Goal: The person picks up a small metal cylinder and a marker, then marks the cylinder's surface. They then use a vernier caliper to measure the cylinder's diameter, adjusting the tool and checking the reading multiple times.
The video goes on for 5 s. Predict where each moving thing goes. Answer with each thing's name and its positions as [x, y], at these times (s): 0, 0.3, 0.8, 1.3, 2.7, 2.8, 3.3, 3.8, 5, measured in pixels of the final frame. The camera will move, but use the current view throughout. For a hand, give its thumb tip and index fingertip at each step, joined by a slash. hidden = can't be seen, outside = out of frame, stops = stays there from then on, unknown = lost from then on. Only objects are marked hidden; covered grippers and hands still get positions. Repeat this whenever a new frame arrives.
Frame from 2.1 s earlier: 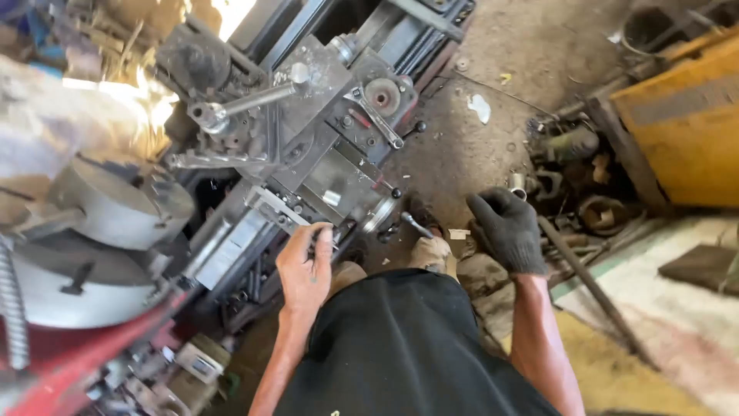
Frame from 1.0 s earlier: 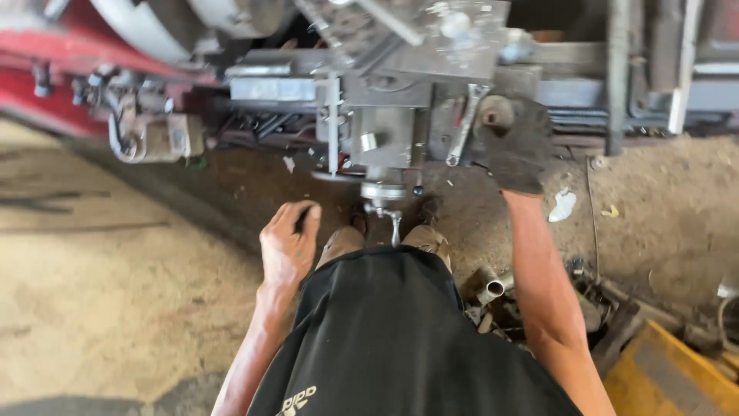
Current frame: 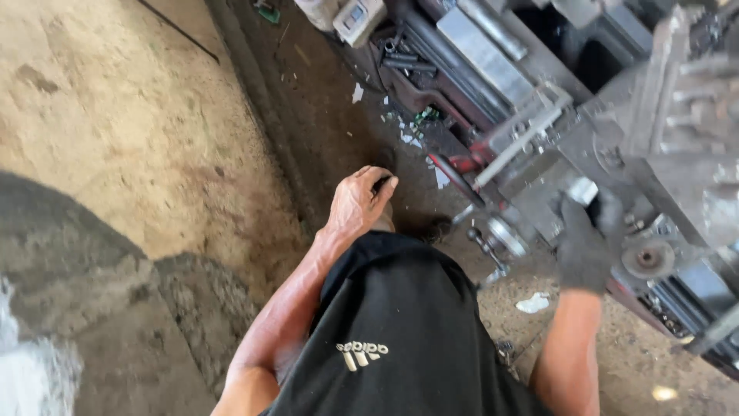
small shiny metal cylinder: [583, 192] [551, 166] [474, 84] [452, 58] [438, 68] [439, 71] [435, 70] [429, 77] [409, 30]
thin silver marker pen: hidden hidden hidden hidden outside outside outside outside [295, 7]
left hand: [394, 181]/[391, 179] [334, 49]/[337, 54] outside outside outside outside outside outside [339, 2]/outside
right hand: [571, 193]/[578, 180] [530, 170]/[554, 141] [449, 82]/[470, 48] [430, 65]/[442, 23] [412, 72]/[434, 33] [413, 75]/[433, 38] [408, 72]/[425, 39] [401, 75]/[418, 39] [392, 5]/outside

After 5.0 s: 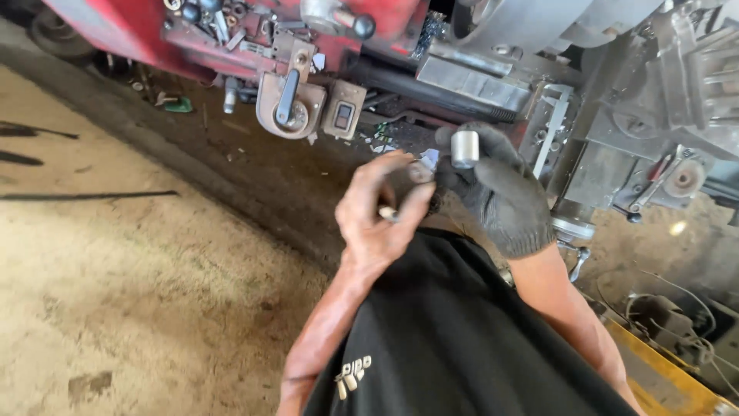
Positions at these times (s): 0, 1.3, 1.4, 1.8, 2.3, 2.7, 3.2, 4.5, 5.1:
small shiny metal cylinder: [465, 148] [620, 223] [621, 221] [628, 218] [623, 224] [625, 225] [615, 229] [629, 249] [627, 236]
thin silver marker pen: [388, 213] [571, 292] [576, 291] [584, 295] [571, 296] [535, 259] [519, 258] [598, 339] [609, 335]
small dark metal lever part: [416, 176] [617, 241] [620, 238] [627, 237] [613, 244] [582, 225] [572, 228] [632, 271] [642, 262]
left hand: [425, 184]/[404, 161] [599, 240]/[612, 238] [605, 238]/[615, 236] [614, 234]/[630, 234] [597, 241]/[613, 237] [598, 236]/[583, 212] [591, 245]/[569, 219] [617, 281]/[629, 270] [632, 282]/[645, 268]
right hand: [478, 161]/[462, 123] [617, 250]/[613, 212] [616, 250]/[610, 211] [619, 251]/[615, 209] [609, 264]/[606, 207] [618, 284]/[643, 217] [628, 275]/[638, 227] [627, 277]/[617, 227] [627, 258]/[625, 224]

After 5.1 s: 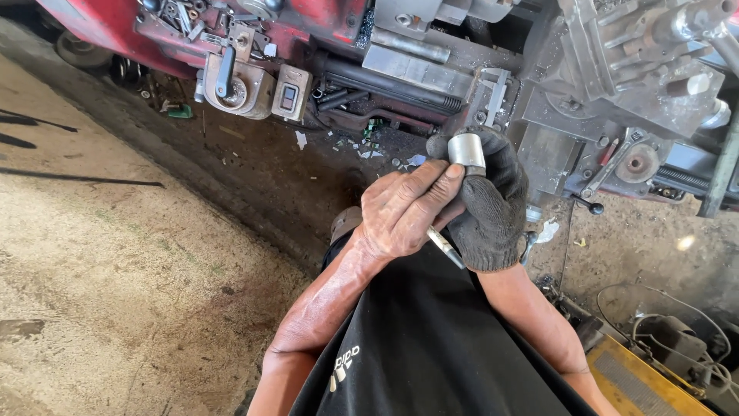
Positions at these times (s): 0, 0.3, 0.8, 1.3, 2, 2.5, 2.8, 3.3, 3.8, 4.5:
small shiny metal cylinder: [466, 151] [465, 144] [487, 121] [493, 121] [553, 128] [590, 116] [591, 102] stops
thin silver marker pen: [440, 242] [441, 232] [408, 194] [379, 160] [443, 159] [486, 150] [486, 141] [483, 133] stops
small dark metal lever part: [473, 172] [472, 163] hidden hidden hidden [596, 136] [596, 123] stops
left hand: [464, 191]/[461, 168] [465, 181]/[461, 157] [445, 153]/[431, 121] [409, 138]/[415, 122] [507, 156]/[517, 141] [544, 143]/[559, 145] [537, 140]/[558, 134] [544, 130]/[554, 130] [540, 126]/[551, 126] [540, 131]/[541, 135]
right hand: [466, 173]/[466, 142] [468, 163]/[466, 134] [507, 128]/[473, 114] [522, 126]/[488, 115] [560, 147]/[518, 128] [560, 137]/[521, 121] [569, 154]/[541, 141] [576, 166]/[550, 152] [572, 172]/[547, 158] [563, 173]/[540, 158]

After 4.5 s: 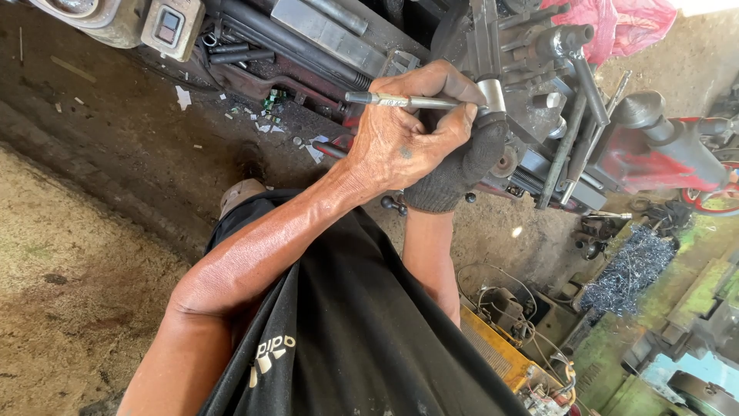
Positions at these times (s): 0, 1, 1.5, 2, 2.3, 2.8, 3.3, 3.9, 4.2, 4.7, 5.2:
small shiny metal cylinder: [491, 96] [489, 115] [470, 111] [488, 106] [487, 107] [485, 109] [488, 111] [487, 116] [489, 115] [495, 115] [494, 110]
thin silver marker pen: [413, 102] [414, 124] [407, 127] [434, 110] [434, 109] [432, 107] [427, 106] [428, 118] [428, 119] [429, 124] [412, 97]
small dark metal lever part: [493, 117] hidden hidden [491, 127] [490, 128] [488, 128] [491, 132] [489, 136] [491, 136] [497, 136] [496, 132]
left hand: [468, 108]/[469, 111] [473, 137]/[476, 132] [454, 129]/[472, 130] [484, 130]/[473, 138] [488, 125]/[480, 135] [485, 122]/[485, 130] [489, 117]/[489, 121] [480, 128]/[483, 132] [483, 125]/[483, 130] [480, 132]/[481, 138] [473, 109]/[478, 110]
right hand: [463, 162]/[447, 146] [419, 121]/[403, 102] [463, 156]/[452, 136] [475, 161]/[464, 142] [474, 163]/[465, 144] [473, 162]/[467, 142] [470, 162]/[466, 143] [470, 162]/[466, 143] [471, 164]/[468, 144] [471, 129]/[467, 102] [475, 130]/[475, 100]

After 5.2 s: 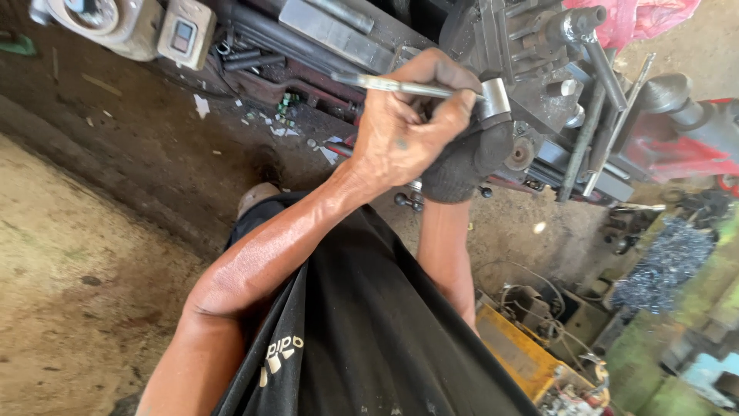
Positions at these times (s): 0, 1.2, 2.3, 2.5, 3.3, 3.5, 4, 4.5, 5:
small shiny metal cylinder: [494, 97] [455, 119] [456, 118] [455, 119] [456, 117] [459, 114] [452, 115] [417, 154] [415, 168]
thin silver marker pen: [406, 87] [386, 103] [391, 103] [391, 104] [393, 99] [393, 91] [391, 144] [383, 145] [379, 161]
small dark metal lever part: [498, 119] [471, 141] [469, 142] [469, 142] [469, 140] [472, 137] [457, 129] [437, 151] [419, 171]
left hand: [469, 96]/[473, 96] [429, 129]/[444, 130] [423, 128]/[438, 134] [428, 126]/[440, 134] [432, 122]/[444, 127] [442, 115]/[453, 122] [436, 130]/[454, 98] [408, 175]/[436, 137] [410, 183]/[421, 152]
right hand: [476, 118]/[475, 88] [427, 134]/[442, 99] [432, 130]/[444, 100] [430, 135]/[450, 95] [429, 131]/[451, 98] [431, 126]/[453, 95] [452, 121]/[445, 90] [416, 158]/[406, 155] [432, 164]/[420, 172]

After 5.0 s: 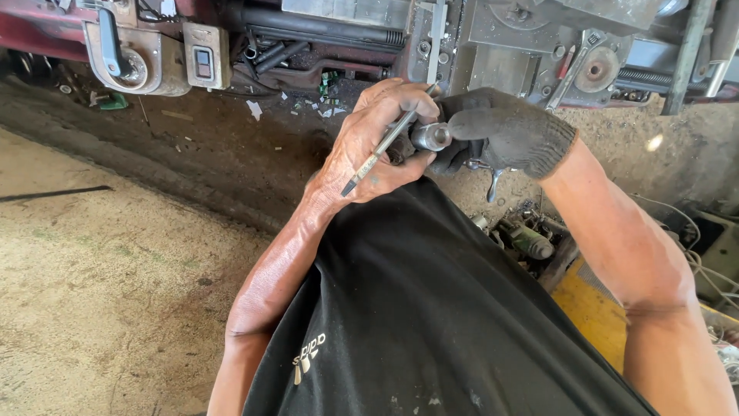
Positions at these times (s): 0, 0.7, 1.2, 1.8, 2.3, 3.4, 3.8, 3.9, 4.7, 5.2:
small shiny metal cylinder: [431, 136] [431, 116] [456, 125] [462, 129] [443, 123] [419, 123] [450, 130] [456, 132] [456, 132] [439, 126]
thin silver marker pen: [387, 141] [396, 148] [385, 150] [394, 161] [367, 163] [352, 141] [365, 161] [326, 160] [411, 175] [402, 175]
small dark metal lever part: [439, 138] [459, 142] [474, 145] [464, 152] [460, 145] [410, 146] [467, 154] [469, 156] [465, 152] [453, 143]
left hand: [429, 154]/[428, 119] [437, 132]/[423, 112] [433, 157]/[415, 115] [449, 160]/[432, 113] [430, 156]/[403, 99] [395, 154]/[379, 93] [420, 165]/[400, 105] [356, 116]/[396, 97] [450, 166]/[455, 138] [438, 155]/[435, 140]
right hand: [450, 127]/[441, 138] [436, 124]/[428, 113] [450, 150]/[462, 97] [449, 167]/[463, 103] [444, 163]/[460, 96] [399, 147]/[425, 90] [434, 149]/[453, 102] [447, 143]/[452, 105] [447, 148]/[449, 113] [436, 154]/[432, 109]

